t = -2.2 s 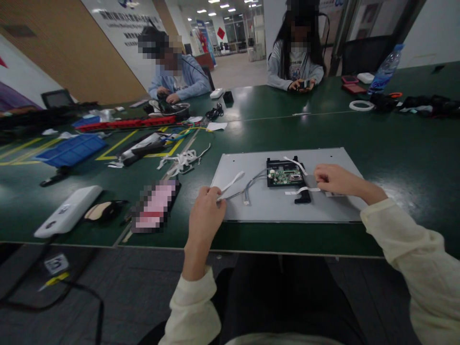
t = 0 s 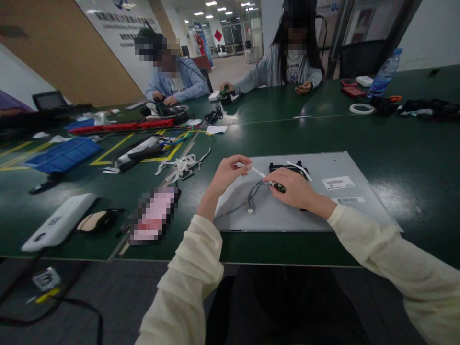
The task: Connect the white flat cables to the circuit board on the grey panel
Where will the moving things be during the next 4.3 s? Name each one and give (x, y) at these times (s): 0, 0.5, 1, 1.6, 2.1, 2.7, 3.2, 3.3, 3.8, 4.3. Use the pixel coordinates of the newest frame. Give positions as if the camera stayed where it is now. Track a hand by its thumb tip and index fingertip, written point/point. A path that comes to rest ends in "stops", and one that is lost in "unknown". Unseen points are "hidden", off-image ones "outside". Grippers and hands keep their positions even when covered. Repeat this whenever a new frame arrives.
white flat strip: (257, 172) (266, 174) (262, 169) (256, 178) (256, 181) (259, 187) (259, 187) (258, 184) stops
left hand: (253, 168)/(252, 165) (258, 191)/(261, 181) (255, 191)/(259, 187) (254, 189)/(256, 185) (250, 183)/(254, 182) (255, 178)/(259, 177) (254, 174)/(258, 172) (252, 173)/(256, 170) (248, 173)/(253, 169) (244, 171)/(250, 167)
right hand: (273, 187)/(260, 184) (274, 180)/(265, 178) (271, 181)/(259, 173) (267, 190)/(256, 184) (265, 196)/(258, 193) (257, 219)/(256, 208) (255, 222)/(252, 214) (256, 227)/(247, 214) (253, 223)/(247, 202) (258, 239)/(243, 224)

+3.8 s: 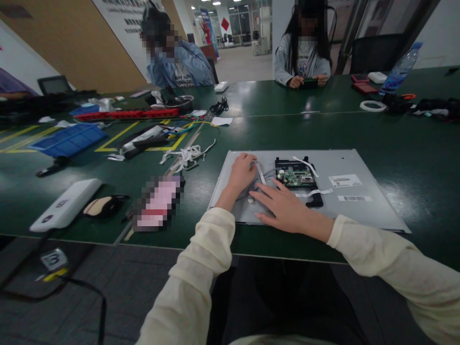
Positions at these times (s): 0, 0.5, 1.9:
grey metal panel: (304, 188) (304, 190) (386, 169)
circuit board in black bracket with grey wires: (296, 175) (296, 175) (379, 156)
left hand: (252, 166)/(257, 162) (248, 164)/(254, 160) (244, 166)/(248, 164)
right hand: (257, 215)/(250, 194) (261, 232)/(246, 216) (322, 153)/(322, 141)

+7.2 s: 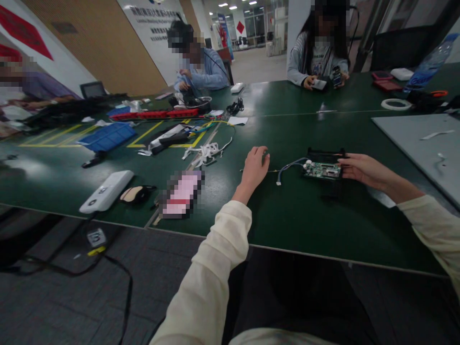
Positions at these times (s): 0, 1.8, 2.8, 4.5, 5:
circuit board in black bracket with grey wires: (322, 171) (312, 172) stops
white flat strip: (442, 158) hidden (289, 150) (297, 169) (297, 169)
left hand: (267, 156)/(270, 151) (317, 166)/(312, 158) (308, 171)/(308, 169) (315, 167)/(310, 160) (314, 167)/(310, 159)

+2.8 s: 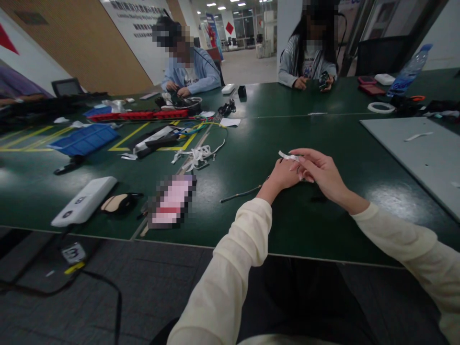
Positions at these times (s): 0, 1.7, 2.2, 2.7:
white flat strip: (418, 136) hidden hidden (276, 171)
white flat strip: (289, 156) (294, 173) (294, 173) hidden
left hand: (303, 174)/(303, 172) (310, 170)/(304, 162) stops

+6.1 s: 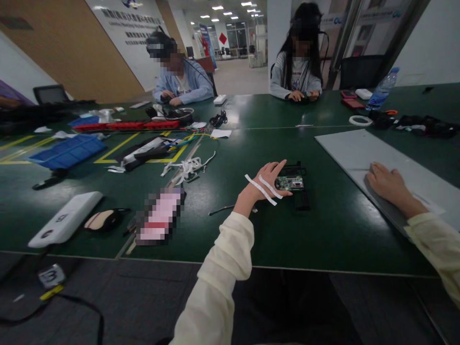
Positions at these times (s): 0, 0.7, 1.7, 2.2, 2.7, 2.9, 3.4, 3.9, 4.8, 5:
grey metal panel: hidden (352, 185) (328, 192) (315, 195) (316, 193) (306, 190) (297, 193) (292, 192) (296, 194) (296, 195)
circuit board in black bracket with grey wires: (290, 183) (278, 172) (288, 179) (293, 189) (293, 190) (293, 194) (286, 199) (292, 184) stops
white flat strip: (260, 190) (247, 187) (254, 190) (262, 198) (264, 199) (264, 210) (259, 214) (262, 192) (262, 198) (260, 197)
white flat strip: (270, 187) (256, 182) (263, 188) (272, 195) (274, 197) (276, 207) (272, 210) (271, 189) stops
white flat strip: (359, 170) (359, 170) (364, 141) (371, 139) (381, 159) (364, 154) (347, 149) (347, 146) (360, 144) (358, 146)
left hand: (291, 195)/(287, 160) (279, 186)/(272, 153) (287, 195)/(283, 161) (293, 204)/(289, 173) (293, 204)/(288, 176) (294, 208)/(284, 180) (288, 215)/(281, 185) (291, 199)/(287, 170) (291, 200)/(284, 166) (289, 200)/(282, 164)

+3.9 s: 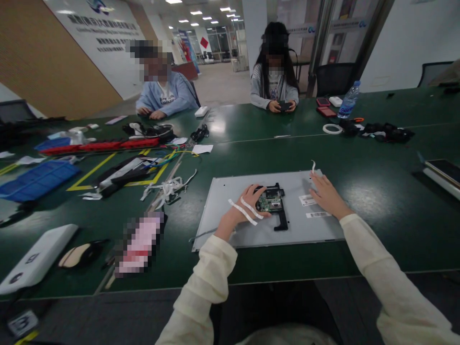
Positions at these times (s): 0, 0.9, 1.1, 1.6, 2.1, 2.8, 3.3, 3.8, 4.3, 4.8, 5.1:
white flat strip: (243, 212) (243, 218) (241, 217) (232, 213) (233, 212) (234, 212) (236, 213) (238, 214) (242, 214) stops
white flat strip: (252, 208) (251, 212) (249, 211) (239, 206) (240, 206) (242, 206) (243, 207) (245, 208) (248, 208) stops
white flat strip: (313, 167) (323, 165) (321, 167) (322, 167) (320, 168) (320, 170) (319, 170) (320, 170) (319, 171) (312, 183) (306, 181)
left hand: (270, 216)/(266, 188) (270, 218)/(262, 185) (268, 218)/(260, 184) (261, 215)/(257, 184) (261, 214)/(255, 183) (263, 215)/(258, 184) (264, 214)/(259, 185) (265, 214)/(261, 187) stops

